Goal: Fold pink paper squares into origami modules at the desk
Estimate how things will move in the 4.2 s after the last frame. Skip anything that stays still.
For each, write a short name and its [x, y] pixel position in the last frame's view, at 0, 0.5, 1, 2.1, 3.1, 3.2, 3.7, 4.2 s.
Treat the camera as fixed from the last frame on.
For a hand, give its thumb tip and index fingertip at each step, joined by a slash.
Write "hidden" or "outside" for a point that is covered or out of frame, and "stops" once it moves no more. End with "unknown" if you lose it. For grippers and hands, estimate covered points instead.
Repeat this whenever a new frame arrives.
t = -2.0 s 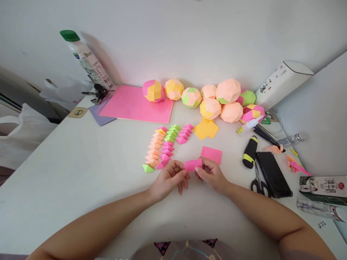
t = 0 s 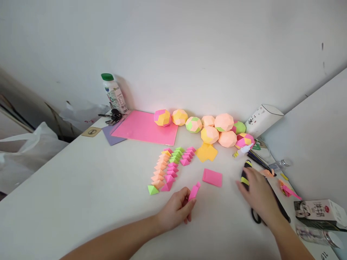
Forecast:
small folded pink paper: [194, 192] [194, 192] [194, 192] [196, 198] [195, 200] stops
black smartphone: [275, 201] [268, 196] [265, 192] stops
left hand: [197, 197]/[189, 203] [197, 197]/[189, 204] [198, 200]/[190, 205] [196, 200]/[188, 198] [196, 207]/[202, 194] [196, 206]/[202, 196] [195, 202]/[201, 198] [196, 203]/[198, 209]
right hand: [237, 183]/[240, 172] [256, 190]/[267, 186] [252, 188]/[264, 182] [199, 198]/[202, 204] [200, 203]/[195, 203] [200, 203]/[196, 203] [200, 200]/[199, 197] [200, 198]/[198, 196]

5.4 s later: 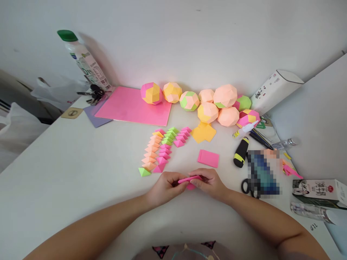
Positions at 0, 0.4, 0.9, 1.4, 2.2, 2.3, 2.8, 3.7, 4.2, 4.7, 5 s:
left hand: [189, 182]/[189, 188] [189, 183]/[190, 182] [188, 181]/[187, 185] [183, 175]/[180, 180] [186, 180]/[182, 181] [188, 180]/[185, 181] [187, 180]/[181, 183] [185, 172]/[183, 169] [185, 174]/[181, 175] [188, 181]/[188, 171] [187, 182]/[190, 170]
right hand: [191, 182]/[189, 177] [192, 180]/[189, 180] [192, 180]/[189, 181] [193, 177]/[190, 179] [192, 178]/[192, 182] [192, 178]/[191, 182] [194, 180]/[197, 182] [194, 178]/[187, 175] [189, 184]/[193, 181] [191, 179]/[191, 184] [191, 180]/[189, 183]

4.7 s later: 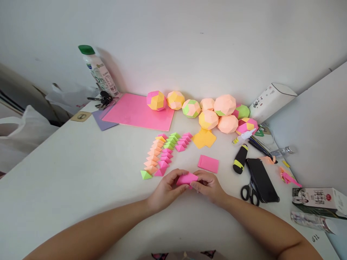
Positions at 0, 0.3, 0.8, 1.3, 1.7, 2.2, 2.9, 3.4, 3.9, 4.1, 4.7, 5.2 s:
small folded pink paper: [187, 179] [189, 179] [190, 180] [189, 182] [189, 183] [189, 185] [190, 184] [190, 186] [193, 183] [190, 186] [189, 188] [189, 189]
left hand: [188, 184]/[188, 175] [187, 185]/[190, 174] [188, 185]/[192, 176] [189, 185]/[194, 182] [190, 185]/[191, 194] [190, 185]/[195, 185] [189, 185]/[190, 193] [188, 185]/[189, 194] [187, 182]/[185, 188] [188, 182]/[186, 188] stops
right hand: [192, 183]/[191, 188] [192, 183]/[189, 187] [192, 185]/[189, 188] [192, 185]/[193, 180] [191, 185]/[190, 179] [191, 185]/[191, 184] [191, 184]/[191, 182] [193, 182]/[193, 183] [198, 175]/[198, 182] [194, 182]/[193, 182] [192, 183]/[189, 184] [192, 182]/[189, 183]

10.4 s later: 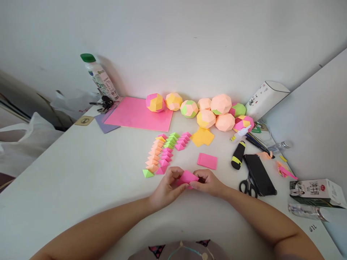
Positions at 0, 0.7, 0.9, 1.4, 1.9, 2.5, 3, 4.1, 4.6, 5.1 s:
small folded pink paper: [188, 178] [188, 180] [189, 181] [189, 180] [188, 181] [187, 182] [189, 182] [189, 184] [190, 185] [190, 189]
left hand: [187, 183]/[185, 176] [189, 184]/[192, 173] [189, 183]/[194, 179] [189, 183]/[194, 183] [188, 184]/[193, 186] [188, 184]/[193, 186] [189, 184]/[192, 188] [190, 179]/[187, 186] [189, 179]/[188, 185] [186, 185]/[180, 188]
right hand: [190, 184]/[194, 187] [192, 181]/[196, 184] [192, 182]/[196, 182] [192, 181]/[193, 179] [193, 181]/[194, 178] [194, 179]/[194, 179] [196, 175]/[196, 179] [192, 179]/[190, 182] [191, 181]/[190, 183] [192, 183]/[192, 187]

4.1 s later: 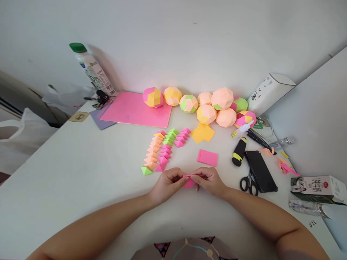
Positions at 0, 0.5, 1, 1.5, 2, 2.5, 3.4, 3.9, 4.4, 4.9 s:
left hand: [190, 176]/[187, 183] [189, 177]/[188, 182] [186, 182]/[179, 186] [191, 183]/[184, 187] [185, 173]/[179, 180] [187, 178]/[182, 186] [188, 183]/[185, 179] [187, 186]/[195, 172] stops
right hand: [192, 177]/[190, 179] [191, 178]/[190, 181] [192, 181]/[192, 185] [193, 183]/[194, 186] [197, 172]/[199, 173] [191, 181]/[193, 183] [191, 184]/[195, 187] [192, 185]/[196, 188] [193, 183]/[198, 185] [193, 182]/[193, 184]

